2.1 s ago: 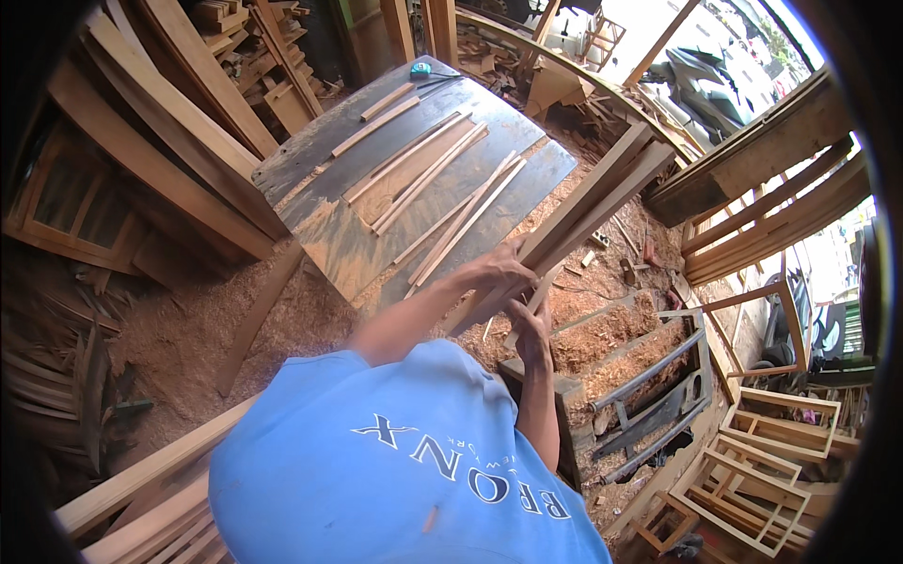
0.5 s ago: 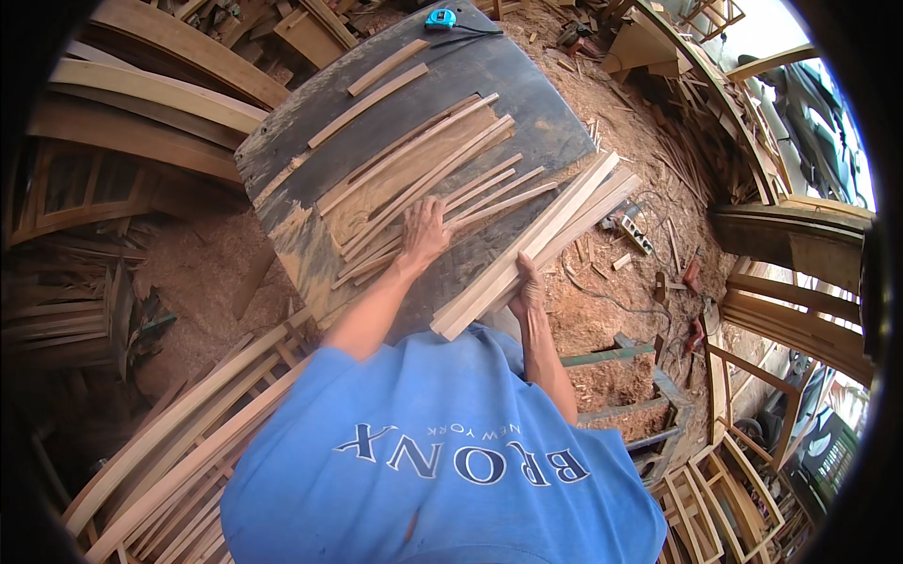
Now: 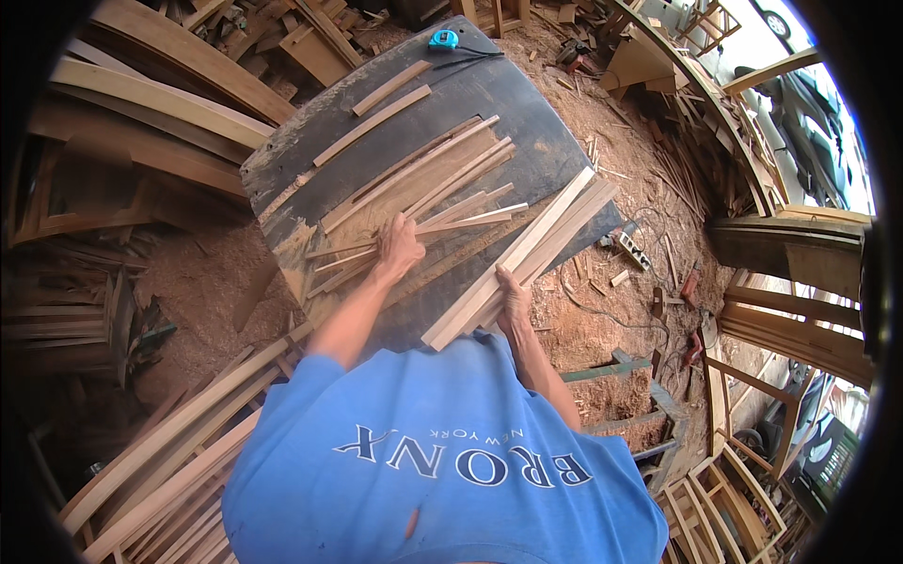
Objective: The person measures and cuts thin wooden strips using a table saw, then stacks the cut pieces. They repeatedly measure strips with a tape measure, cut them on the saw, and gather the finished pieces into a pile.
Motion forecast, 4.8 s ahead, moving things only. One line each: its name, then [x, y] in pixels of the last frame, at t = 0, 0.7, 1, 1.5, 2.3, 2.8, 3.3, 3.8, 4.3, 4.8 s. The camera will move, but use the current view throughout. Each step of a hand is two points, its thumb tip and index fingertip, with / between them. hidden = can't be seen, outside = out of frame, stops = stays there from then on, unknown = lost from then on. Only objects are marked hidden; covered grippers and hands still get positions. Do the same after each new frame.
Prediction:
bundle of thick wooden strips: [522, 259] [501, 236] stops
small bunch of thin wooden strips: [416, 233] [420, 197] [443, 189] [438, 198] [629, 377] [720, 358] [619, 214] [565, 183] [695, 122] [706, 182]
left hand: [414, 242]/[411, 229] [424, 210]/[407, 188] [425, 222]/[414, 201] [413, 239]/[404, 219] [523, 387]/[547, 352] [663, 306]/[666, 288] [625, 214]/[614, 197] [612, 199]/[598, 175] [642, 174]/[634, 144] [668, 156]/[669, 129]
right hand: [499, 267]/[500, 266] [474, 275]/[503, 263] [485, 270]/[518, 263] [521, 281]/[537, 271] [583, 366]/[600, 353] [699, 314]/[724, 315] [658, 219]/[670, 177] [601, 201]/[593, 168] [678, 123]/[674, 118] [717, 181]/[713, 183]

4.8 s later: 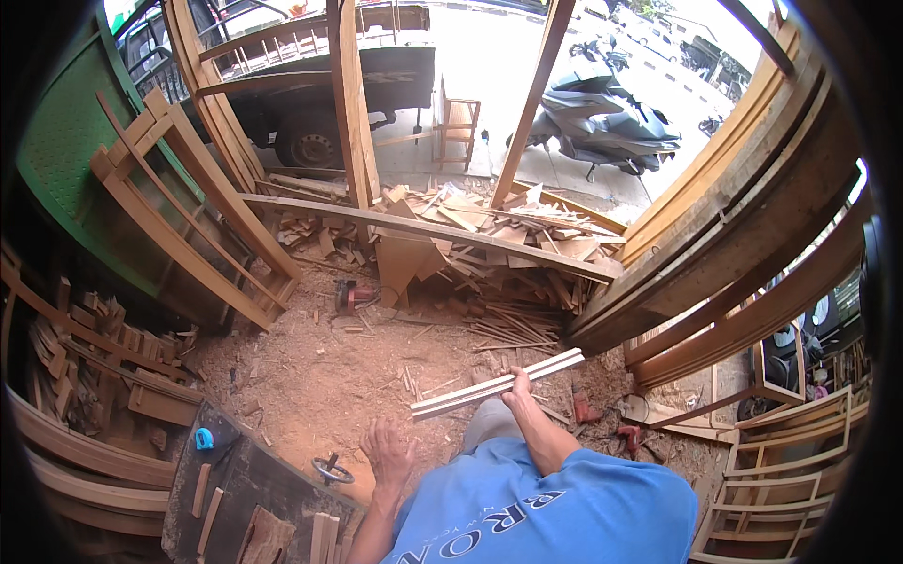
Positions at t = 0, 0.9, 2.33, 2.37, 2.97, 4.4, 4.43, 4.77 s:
bundle of thick wooden strips: [325, 540] [325, 540] outside outside [275, 563] [201, 312] [202, 304] [208, 227]
small bunch of thin wooden strips: [497, 384] [519, 309] hidden hidden hidden hidden hidden hidden
pair of short wooden strips: [209, 516] [209, 516] [209, 516] [209, 516] [218, 521] [201, 306] [202, 296] [217, 228]
left hand: [413, 443]/[396, 421] [443, 406]/[438, 409] outside outside outside [195, 324]/[210, 319] [198, 311]/[213, 306] [217, 246]/[217, 240]
right hand: [511, 366]/[509, 368] [540, 300]/[536, 305] [275, 395]/[271, 394] [265, 406]/[261, 405] [236, 519]/[217, 518] [197, 326]/[194, 301] [202, 311]/[202, 284] [214, 254]/[227, 228]

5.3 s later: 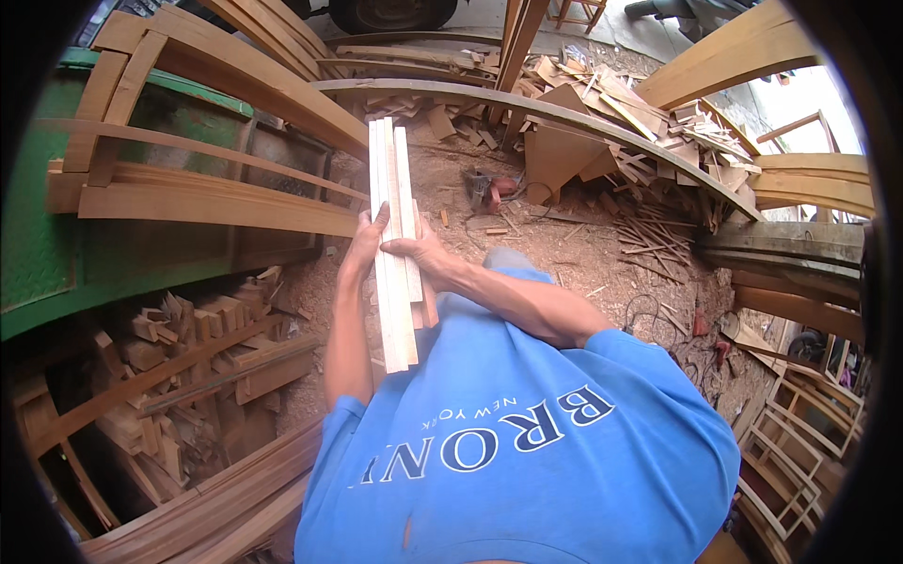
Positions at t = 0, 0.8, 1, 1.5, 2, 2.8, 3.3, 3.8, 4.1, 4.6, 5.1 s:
bundle of thick wooden strips: [395, 243] [377, 180] [383, 176] [394, 201] [402, 193] [412, 187] [412, 187] hidden hidden hidden hidden
pair of short wooden strips: [412, 240] [390, 186] [395, 185] [401, 214] [408, 201] hidden hidden hidden hidden hidden hidden
left hand: [382, 203]/[384, 210] [378, 168]/[386, 165] [383, 169]/[382, 168] [400, 207]/[399, 205] [412, 195]/[403, 192] [363, 224]/[366, 221] [422, 189]/[419, 195] [572, 287]/[576, 282] [553, 234]/[551, 230] [618, 225]/[611, 221] [660, 218]/[654, 212]
right hand: [386, 250]/[397, 214] [363, 195]/[404, 160] [364, 188]/[412, 156] [378, 213]/[411, 206] [397, 201]/[415, 198] [475, 292]/[484, 296] [458, 298]/[464, 308] [552, 347]/[549, 345] [519, 329]/[514, 335] [645, 321]/[641, 321] [643, 274]/[639, 275]

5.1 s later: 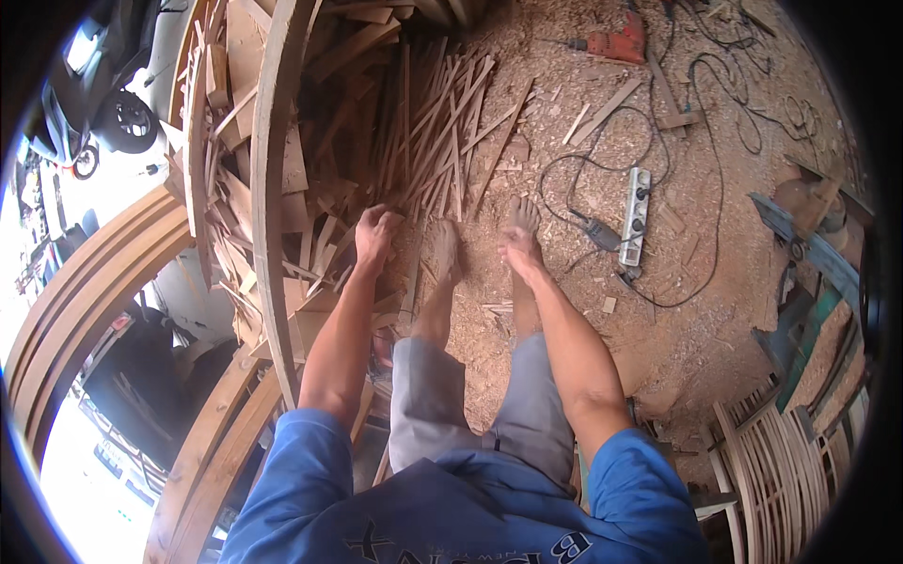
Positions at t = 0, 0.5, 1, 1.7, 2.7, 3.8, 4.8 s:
large pile of thin wooden strips: [444, 134] [444, 134] [440, 132] [436, 125] [466, 146] [856, 202] hidden
left hand: [390, 213]/[384, 206] [398, 117]/[385, 110] [411, 118]/[403, 114] [410, 103]/[402, 109] [460, 147]/[448, 135] unknown
right hand: [500, 237]/[501, 232] [486, 142]/[494, 145] [445, 134]/[472, 132] [446, 122]/[456, 130] [509, 152]/[512, 138] [817, 290]/[774, 191] unknown

